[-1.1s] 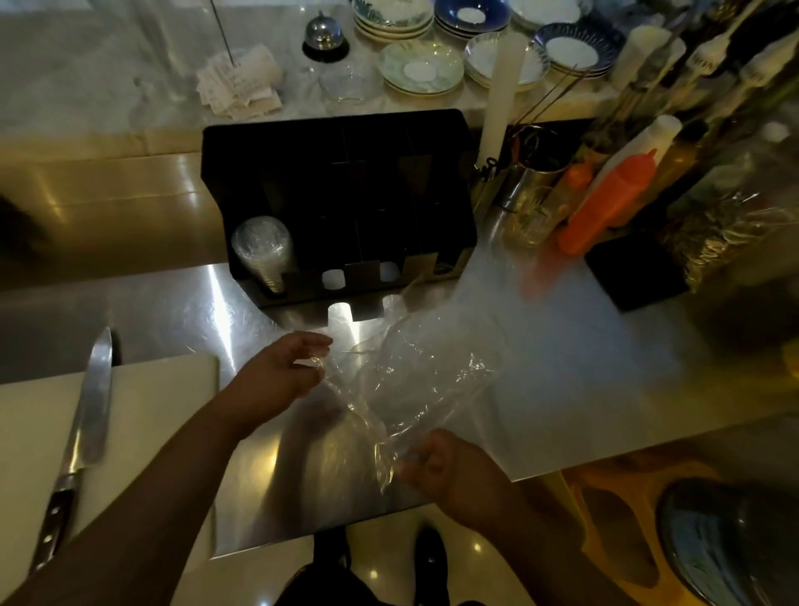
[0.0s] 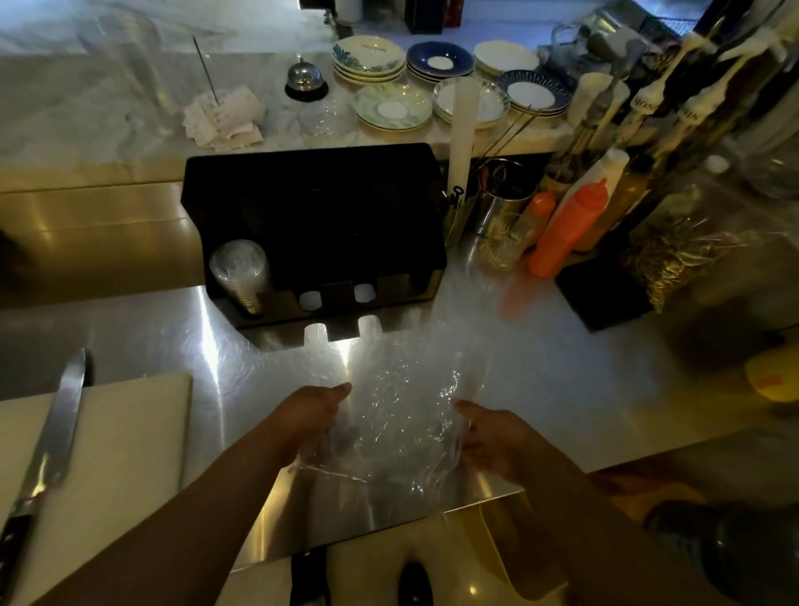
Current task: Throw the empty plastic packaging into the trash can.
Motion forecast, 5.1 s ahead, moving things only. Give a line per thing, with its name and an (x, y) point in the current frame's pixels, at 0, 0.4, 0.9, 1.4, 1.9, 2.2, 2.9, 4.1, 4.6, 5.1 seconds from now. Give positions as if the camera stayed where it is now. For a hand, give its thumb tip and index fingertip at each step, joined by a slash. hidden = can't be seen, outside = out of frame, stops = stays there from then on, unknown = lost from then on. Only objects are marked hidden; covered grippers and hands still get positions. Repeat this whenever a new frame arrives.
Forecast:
clear plastic packaging: (395, 412) (411, 413) (473, 440) (493, 434) (560, 402) (618, 473) (731, 588) (561, 527) (542, 527) (523, 527)
left hand: (350, 389)/(348, 408) (359, 396)/(361, 403) (397, 414)/(409, 414) (464, 401)/(462, 333) (532, 386)/(533, 390) (596, 452)/(598, 461) (684, 525)/(735, 508) (614, 439)/(618, 410) (611, 437)/(609, 407) (614, 442)/(619, 413)
right hand: (451, 410)/(455, 428) (478, 409)/(472, 416) (559, 418)/(557, 422) (556, 379)/(550, 346) (607, 424)/(597, 428) (655, 499)/(633, 485) outside/(798, 566) (575, 536)/(576, 527) unknown

